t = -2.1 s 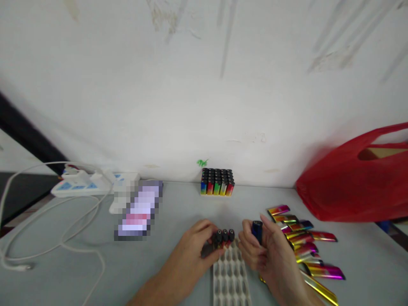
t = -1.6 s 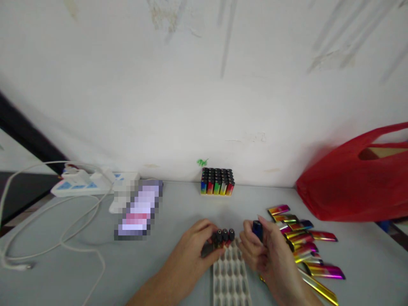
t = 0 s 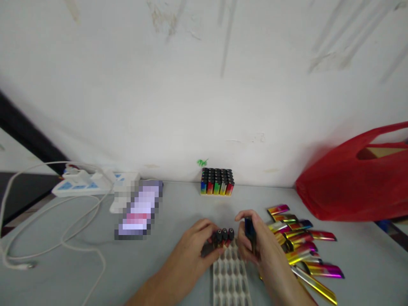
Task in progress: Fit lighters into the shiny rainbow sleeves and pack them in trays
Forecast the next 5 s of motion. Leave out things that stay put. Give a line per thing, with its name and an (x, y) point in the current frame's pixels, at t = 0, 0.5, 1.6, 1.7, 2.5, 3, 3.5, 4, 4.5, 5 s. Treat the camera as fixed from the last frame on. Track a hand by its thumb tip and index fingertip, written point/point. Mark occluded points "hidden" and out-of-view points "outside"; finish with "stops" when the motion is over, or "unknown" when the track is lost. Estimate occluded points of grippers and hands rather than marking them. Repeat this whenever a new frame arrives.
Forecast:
blue and gold lighter: (250, 231) (243, 237) (234, 236) (235, 237) (235, 238) (236, 237) (236, 237) (235, 236) (232, 236) (231, 234)
pink and gold lighter: (279, 209) (279, 209) (279, 209) (279, 209) (279, 209) (263, 206) (243, 221) (242, 228) (244, 224) (253, 224)
left hand: (223, 247)/(223, 246) (222, 247)/(222, 246) (222, 249)/(223, 246) (222, 249)/(224, 245) (222, 251)/(222, 241) (221, 252)/(225, 238) (220, 251)/(223, 228) (216, 253)/(219, 221) (212, 252)/(216, 217) (213, 249)/(216, 216)
right hand: (252, 213)/(238, 222) (253, 217)/(252, 227) (236, 224)/(232, 226) (238, 222)/(231, 226) (249, 220)/(241, 216) (247, 218)/(248, 209) (246, 222)/(238, 217) (246, 230)/(237, 217) (246, 229)/(238, 222) (253, 213)/(252, 241)

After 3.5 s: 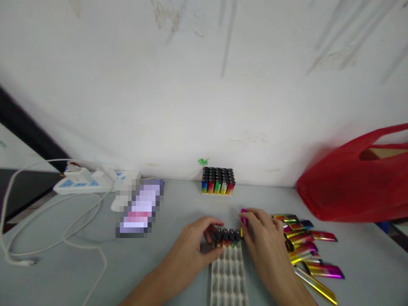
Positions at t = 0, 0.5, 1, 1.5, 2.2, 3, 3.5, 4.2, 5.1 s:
pink and gold lighter: (244, 220) (244, 227) (245, 223) (255, 224) (262, 227) (261, 228) (255, 226) (244, 236) (239, 233)
left hand: (221, 250)/(224, 227) (217, 252)/(220, 220) (213, 251)/(217, 216) (214, 248)/(217, 215) (213, 248)/(218, 217) (213, 247)/(219, 218) stops
right hand: (247, 222)/(239, 216) (247, 230)/(238, 217) (247, 229)/(239, 221) (255, 212)/(253, 241) (257, 212)/(264, 242) (258, 214)/(263, 243) (257, 209)/(250, 229) (251, 220)/(249, 234) (250, 221)/(244, 224)

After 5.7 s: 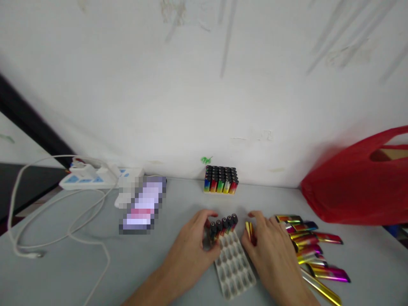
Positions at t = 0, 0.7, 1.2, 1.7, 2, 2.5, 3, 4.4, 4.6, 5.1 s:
white plastic lighter tray: (232, 263) (233, 256) (236, 258) (233, 245) stops
blue and gold lighter: (229, 224) (224, 221) (222, 228) (216, 223) stops
pink and gold lighter: (234, 221) (228, 217) (225, 222) (217, 217) stops
red and gold lighter: (251, 232) (249, 222) (251, 217) (251, 222) (253, 234) (250, 230) (253, 231) (259, 231) (260, 230) (240, 234)
left hand: (214, 242)/(219, 218) (225, 271)/(222, 209) (221, 274)/(222, 209) (223, 267)/(221, 208) (224, 269)/(222, 209) stops
right hand: (247, 229)/(247, 220) (249, 213)/(250, 220) (253, 213)/(253, 203) (252, 221)/(246, 224) (261, 213)/(259, 252) (257, 212)/(248, 246) (255, 215)/(257, 248) (255, 220)/(262, 248) (257, 219)/(264, 246) (241, 224)/(233, 230)

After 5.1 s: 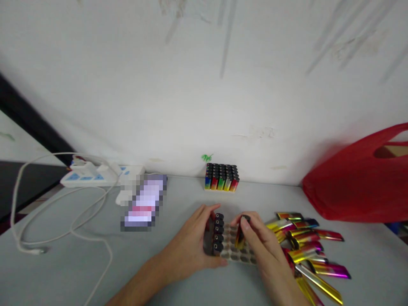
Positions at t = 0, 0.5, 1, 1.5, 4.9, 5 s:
red and gold lighter: (242, 231) (230, 245) (229, 250) stops
silver and gold lighter: hidden hidden hidden hidden (223, 294) (262, 219)
right hand: (242, 221)/(234, 228) (229, 241)/(224, 246) (225, 252)/(219, 252) (252, 219)/(256, 215) (216, 277)/(216, 290) (265, 206)/(260, 244)

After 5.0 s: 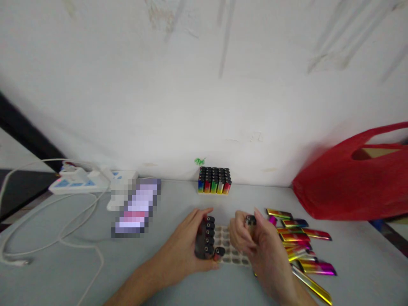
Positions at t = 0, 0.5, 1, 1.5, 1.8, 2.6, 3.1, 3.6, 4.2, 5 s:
white plastic lighter tray: (228, 246) (226, 247) (227, 247) (227, 246) (227, 246) (228, 247) (227, 248) (226, 248) (225, 247) (220, 249)
blue and gold lighter: (209, 225) (210, 225) (210, 226) (209, 225) (210, 226) (209, 226) (209, 225) (210, 225) (224, 213) (224, 216)
pink and gold lighter: (210, 219) (210, 219) (210, 220) (210, 219) (210, 220) (210, 220) (210, 219) (211, 219) (229, 211) (228, 215)
red and gold lighter: (219, 252) (219, 253) (220, 253) (219, 252) (219, 253) (219, 253) (219, 254) (217, 252) (214, 229) (210, 228)
silver and gold lighter: (251, 221) (237, 210) (240, 216) (242, 217) (242, 219) (230, 226) (221, 237) (219, 242) (219, 227) (215, 227)
left hand: (218, 267)/(218, 213) (217, 268)/(217, 213) (217, 269)/(217, 213) (216, 267)/(217, 213) (217, 267)/(217, 213) (218, 268)/(217, 214) (219, 270)/(217, 214) (216, 267)/(214, 211) (204, 235)/(207, 202) (206, 244)/(210, 205)
right hand: (253, 209)/(249, 246) (233, 198)/(238, 224) (237, 205)/(243, 230) (240, 204)/(247, 232) (238, 209)/(246, 233) (225, 214)/(221, 224) (220, 223)/(223, 241) (217, 237)/(220, 248) (232, 218)/(231, 228) (250, 207)/(251, 223)

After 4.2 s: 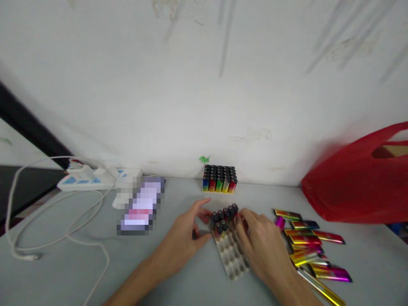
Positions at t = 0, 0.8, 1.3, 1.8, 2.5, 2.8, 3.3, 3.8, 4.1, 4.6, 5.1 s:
white plastic lighter tray: (230, 247) (226, 250) (226, 250) (226, 249) (225, 249) (225, 248) (225, 249) (223, 250) stops
red and gold lighter: hidden (290, 283) (290, 283) (277, 266) (265, 252) (260, 244) (258, 245) (257, 245) (264, 250) (259, 219) (249, 218)
pink and gold lighter: hidden (280, 274) (280, 274) (270, 265) (256, 254) (252, 246) (249, 250) stops
silver and gold lighter: hidden (270, 263) (270, 263) (259, 253) (248, 243) (244, 235) (240, 237) stops
pink and gold lighter: (279, 224) (279, 224) (279, 224) (279, 224) (269, 223) (255, 217) (253, 216) (253, 215) (253, 215) hidden hidden
silver and gold lighter: (319, 287) (319, 287) (319, 287) (304, 286) (289, 284) (285, 284) (289, 295) stops
red and gold lighter: (330, 237) (330, 237) (330, 237) (330, 237) (319, 227) (296, 213) (289, 209) stops
blue and gold lighter: (306, 224) (306, 224) (306, 224) (306, 224) (305, 220) (287, 209) (280, 206) stops
green and gold lighter: (288, 215) (288, 215) (288, 215) (288, 215) (285, 212) (274, 205) (267, 204) stops
left hand: (209, 235)/(212, 201) (211, 244)/(215, 204) (220, 248)/(214, 203) (220, 248)/(214, 205) (220, 249)/(214, 204) (220, 249)/(213, 203) (220, 250)/(214, 203) (219, 254)/(213, 204) stops
right hand: (237, 218)/(237, 228) (257, 206)/(258, 223) unknown

